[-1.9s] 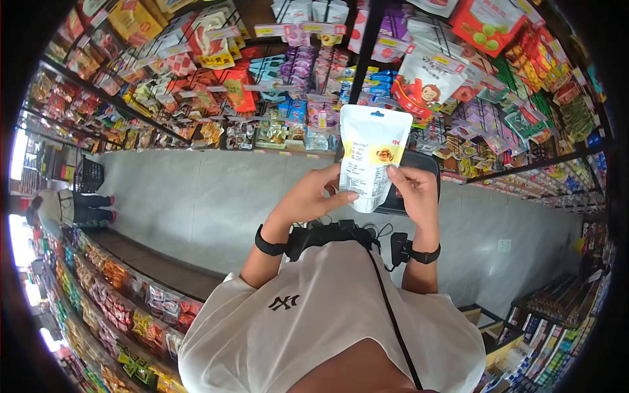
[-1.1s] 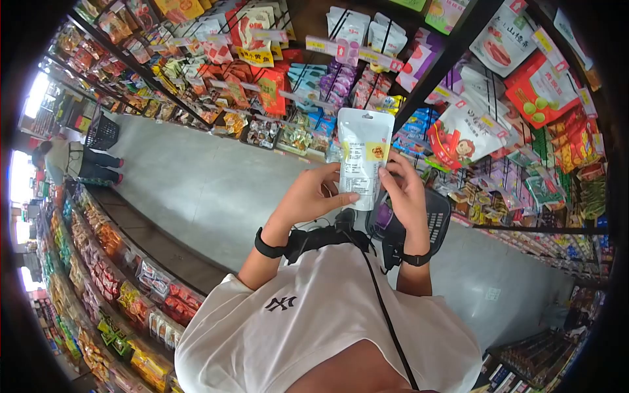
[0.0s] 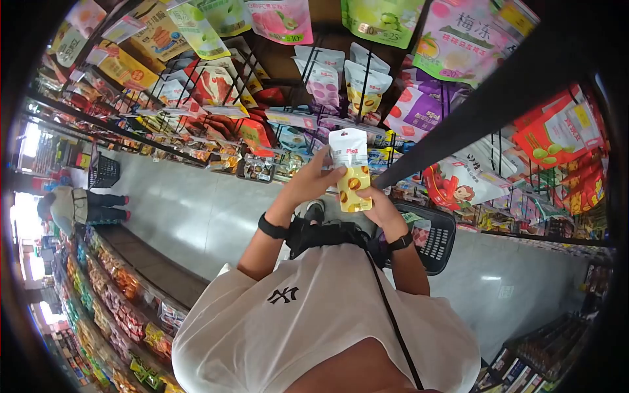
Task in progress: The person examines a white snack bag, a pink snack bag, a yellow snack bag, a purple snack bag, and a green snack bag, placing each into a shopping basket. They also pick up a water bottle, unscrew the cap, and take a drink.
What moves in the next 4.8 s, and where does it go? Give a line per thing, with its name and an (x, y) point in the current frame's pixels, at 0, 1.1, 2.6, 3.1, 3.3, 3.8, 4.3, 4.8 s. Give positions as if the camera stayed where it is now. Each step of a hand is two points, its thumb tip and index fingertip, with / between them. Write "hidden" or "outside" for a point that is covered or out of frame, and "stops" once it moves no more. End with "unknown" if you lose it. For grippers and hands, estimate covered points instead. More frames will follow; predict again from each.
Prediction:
white and yellow snack pouch: (352, 170) (355, 159) (361, 99) (361, 99) (361, 99) (361, 99) hidden hidden
left hand: (342, 172)/(329, 147) (341, 136)/(345, 122) (310, 166)/(313, 140) (372, 271)/(381, 260) (381, 329)/(391, 323) (421, 370)/(425, 369) (473, 380)/(471, 380) (484, 385)/(483, 383)
right hand: (357, 194)/(345, 172) (361, 161)/(362, 153) (349, 142)/(355, 144) (388, 298)/(403, 288) (389, 355)/(400, 349) (400, 383)/(403, 378) outside outside

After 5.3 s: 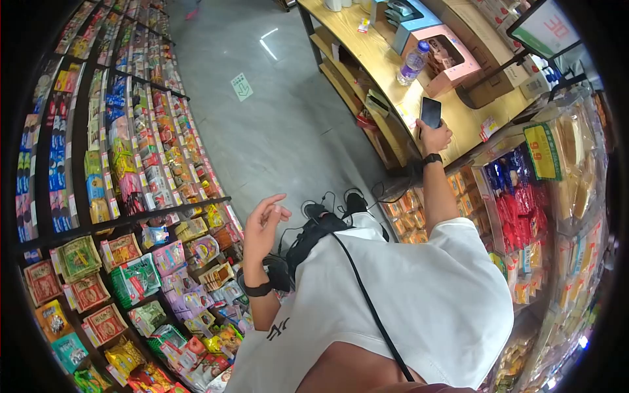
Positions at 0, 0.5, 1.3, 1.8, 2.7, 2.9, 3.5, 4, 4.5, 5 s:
black smartphone: (430, 113) (431, 115) (406, 146) hidden hidden hidden hidden hidden hidden hidden
left hand: (278, 207)/(283, 196) (280, 193)/(285, 182) (233, 265)/(229, 251) (222, 341)/(218, 335) (266, 364)/(270, 361) (280, 368)/(284, 364) (299, 390)/(300, 386) (317, 364)/(320, 359) (342, 331)/(345, 324) (317, 369)/(319, 365)
right hand: (417, 123)/(441, 121) (416, 126)/(444, 127) (300, 151)/(298, 140) (198, 241)/(191, 239) (224, 319)/(225, 319) (234, 335)/(233, 336) (251, 352)/(250, 351) (278, 330)/(275, 327) (299, 295)/(295, 295) (277, 329)/(277, 328)

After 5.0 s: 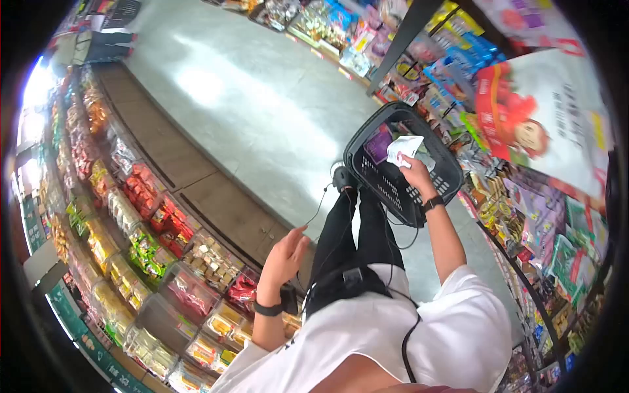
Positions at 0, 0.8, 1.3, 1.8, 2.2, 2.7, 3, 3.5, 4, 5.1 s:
white and purple snack pouch: (404, 150) (186, 321) (138, 300) (69, 176) (76, 90) (61, 94) (63, 98) (73, 53) (88, 8) (77, 23)
left hand: (305, 240)/(305, 228) (203, 324)/(183, 300) (143, 317)/(139, 303) (90, 217)/(86, 191) (76, 144)/(82, 114) (62, 129)/(68, 115) (65, 128)/(68, 119) (74, 81)/(77, 73) (83, 32)/(86, 27) (70, 46)/(77, 32)
right hand: (402, 168)/(402, 155) (192, 336)/(182, 335) (160, 315)/(152, 295) (77, 209)/(81, 184) (76, 128)/(93, 99) (60, 115)/(71, 99) (62, 118)/(71, 104) (67, 70)/(75, 58) (79, 21)/(89, 11) unknown

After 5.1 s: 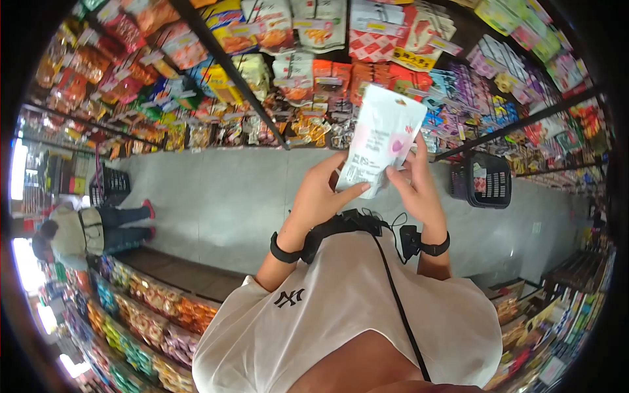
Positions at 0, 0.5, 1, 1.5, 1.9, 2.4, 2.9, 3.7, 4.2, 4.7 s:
white and purple snack pouch: (381, 140) (506, 207) (533, 204) (526, 145) (514, 118) (507, 96) (507, 89) (495, 73) (492, 63) (492, 63)
left hand: (366, 186)/(358, 162) (477, 230)/(495, 201) (516, 213)/(517, 189) (517, 155)/(509, 136) (505, 124)/(499, 109) (500, 100)/(493, 94) (500, 92)/(495, 82) (490, 86)/(487, 79) (487, 106)/(486, 102) (533, 169)/(531, 167)
right hand: (391, 169)/(414, 129) (492, 217)/(483, 181) (532, 208)/(526, 198) (524, 150)/(518, 146) (515, 122)/(509, 120) (507, 98)/(503, 97) (506, 94)/(502, 90) (498, 74)/(494, 74) (495, 86)/(494, 85) (546, 212)/(543, 210)

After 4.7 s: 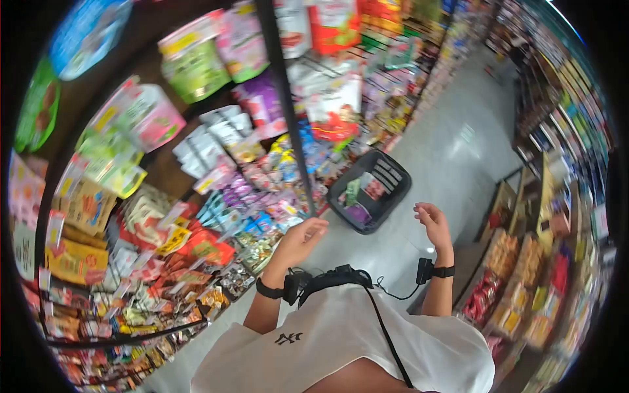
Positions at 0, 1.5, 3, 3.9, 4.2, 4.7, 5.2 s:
white and red checkered snack pouch: (371, 186) (371, 186) (371, 186) (371, 186) (371, 186) (367, 186) (387, 179)
left hand: (323, 232)/(326, 223) (498, 163)/(497, 162) (468, 126)/(461, 118) (433, 168)/(428, 170) (426, 180)/(423, 183) (425, 189)/(422, 191) (429, 158)/(423, 160)
right hand: (419, 210)/(416, 206) (510, 180)/(505, 178) (452, 89)/(448, 90) (387, 154)/(385, 156) (385, 179)/(381, 178) (379, 191)/(378, 189) (394, 170)/(393, 168)

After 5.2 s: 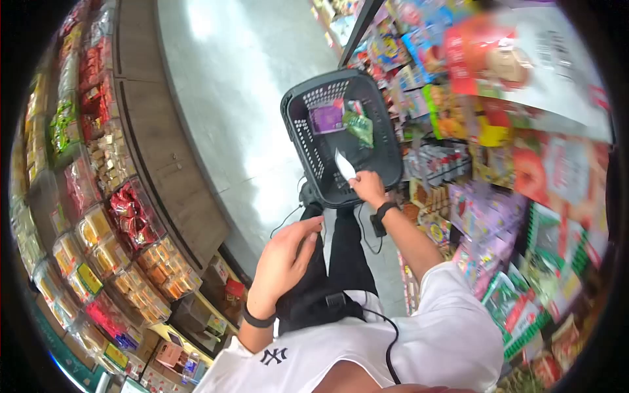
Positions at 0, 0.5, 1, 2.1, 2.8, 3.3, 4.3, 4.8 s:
white and red checkered snack pouch: (345, 166) (439, 342) outside outside outside outside outside outside
left hand: (312, 236)/(318, 220) (350, 360)/(366, 324) outside outside outside outside outside outside
right hand: (351, 182)/(357, 183) (404, 377)/(412, 362) (348, 390)/(356, 392) (199, 378)/(188, 370) (189, 386)/(182, 381) (186, 382)/(183, 378) (181, 381)/(180, 378) (182, 361)/(179, 354)

